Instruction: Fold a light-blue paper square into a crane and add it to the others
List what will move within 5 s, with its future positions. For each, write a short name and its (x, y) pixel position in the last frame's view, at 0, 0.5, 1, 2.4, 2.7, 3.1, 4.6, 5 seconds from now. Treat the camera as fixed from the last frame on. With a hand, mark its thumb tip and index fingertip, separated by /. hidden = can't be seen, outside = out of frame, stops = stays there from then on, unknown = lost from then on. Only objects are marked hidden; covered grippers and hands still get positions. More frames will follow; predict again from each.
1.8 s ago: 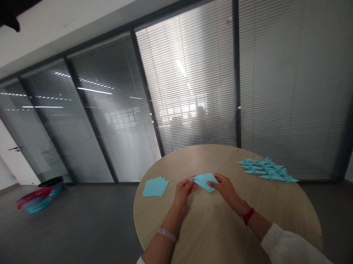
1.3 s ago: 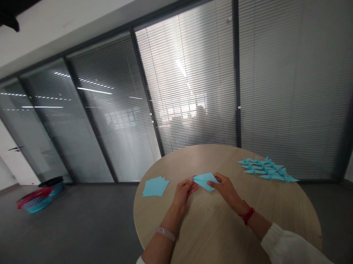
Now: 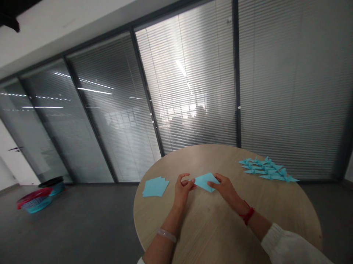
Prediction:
left hand: (195, 179)/(190, 175) (192, 178)/(189, 176) (192, 180)/(189, 178) (193, 180)/(194, 181) (197, 181)/(198, 183) (198, 182)/(201, 185) (206, 187)/(208, 195) (207, 189)/(209, 195)

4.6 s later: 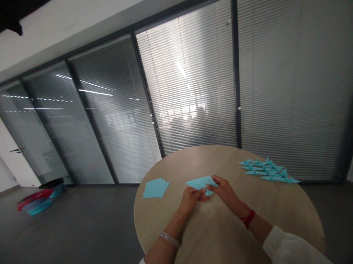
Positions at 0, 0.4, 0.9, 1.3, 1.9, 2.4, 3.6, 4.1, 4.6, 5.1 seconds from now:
light-blue folded paper: (203, 183) (203, 183) (203, 183) (206, 185) (203, 182) (206, 192) (201, 192) (199, 192) (200, 194) (202, 198)
left hand: (207, 189)/(209, 196) (208, 191)/(210, 197) (209, 193)/(209, 200) (210, 196)/(204, 194) (196, 183)/(190, 172) (201, 187)/(201, 188) (195, 181)/(196, 186) (194, 180)/(196, 183) (201, 185)/(195, 186) (201, 185)/(198, 188)
right hand: (206, 185)/(206, 184) (206, 185)/(207, 183) (206, 184)/(207, 183) (209, 180)/(211, 181) (208, 184)/(210, 183) (206, 184)/(209, 180) (209, 187)/(202, 183) (208, 190)/(198, 186) (204, 188)/(203, 185) (203, 192)/(205, 194)

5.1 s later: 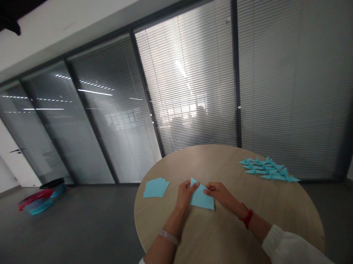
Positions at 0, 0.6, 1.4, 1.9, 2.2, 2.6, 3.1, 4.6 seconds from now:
light-blue folded paper: (201, 197) (201, 197) (201, 199) (201, 200) (201, 200) (202, 200) (203, 204) (206, 192)
left hand: (201, 184)/(198, 187) (200, 183)/(197, 188) (198, 182)/(199, 186) (196, 180)/(198, 186) (195, 179)/(198, 186) (201, 185)/(199, 188) (203, 187)/(202, 189) (200, 184)/(196, 179)
right hand: (203, 191)/(205, 193) (203, 192)/(205, 195) (203, 194)/(206, 196) (202, 195)/(206, 197) (202, 195)/(206, 197) (202, 196)/(206, 197) (202, 193)/(206, 197) (210, 181)/(209, 183)

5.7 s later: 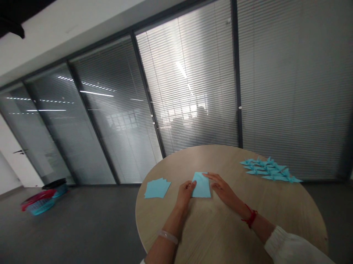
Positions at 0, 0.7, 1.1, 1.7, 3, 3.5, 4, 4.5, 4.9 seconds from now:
light-blue folded paper: (201, 186) (201, 183) (204, 184) (206, 184) (215, 177) (210, 181) stops
left hand: (197, 182)/(197, 189) (200, 184)/(202, 184) (204, 188)/(207, 187) (207, 191)/(208, 189) (200, 184)/(196, 182) (204, 188)/(204, 184) stops
right hand: (210, 183)/(203, 176) (205, 187)/(206, 189) (207, 185)/(209, 187) (208, 186)/(210, 176) (215, 175)/(218, 171) (212, 178)/(214, 173) stops

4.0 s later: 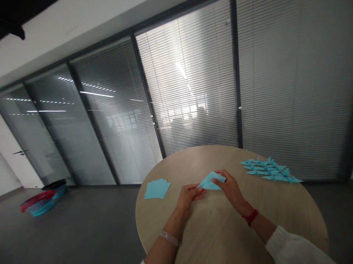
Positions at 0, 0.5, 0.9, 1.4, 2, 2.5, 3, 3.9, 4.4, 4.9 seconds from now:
light-blue folded paper: (211, 181) (211, 180) (211, 180) (210, 180) (212, 179) (212, 179) (211, 180) (209, 185) (208, 186) (204, 183)
left hand: (204, 188)/(204, 186) (204, 187)/(202, 184) (204, 188)/(203, 185) (203, 185)/(201, 185) (199, 182)/(201, 186) (198, 182)/(201, 185) (198, 180)/(200, 186) (208, 193)/(208, 196) (209, 195)/(209, 198) (207, 191)/(207, 196)
right hand: (213, 179)/(214, 174) (213, 178)/(215, 173) (213, 178)/(215, 173) (213, 178)/(214, 172) (214, 178)/(215, 172) (214, 178)/(216, 172) (214, 178)/(215, 172) (211, 183)/(211, 172) (209, 185)/(209, 172) (206, 187)/(210, 171)

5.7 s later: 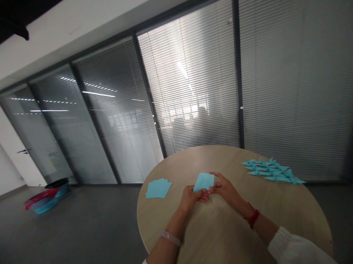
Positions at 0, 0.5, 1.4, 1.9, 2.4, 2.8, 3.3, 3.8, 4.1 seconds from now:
left hand: (208, 189)/(208, 193) (204, 186)/(202, 181) (201, 184)/(200, 176) (196, 180)/(197, 187) (197, 180)/(197, 188) (197, 179)/(198, 187) (200, 182)/(200, 186) (197, 181)/(200, 183) (201, 183)/(203, 186)
right hand: (210, 188)/(210, 173) (211, 186)/(212, 175) (211, 180)/(209, 179) (209, 190)/(206, 180) (210, 190)/(208, 181) (210, 191)/(207, 180) (210, 184)/(207, 179) (214, 193)/(203, 188) (208, 187)/(209, 188)

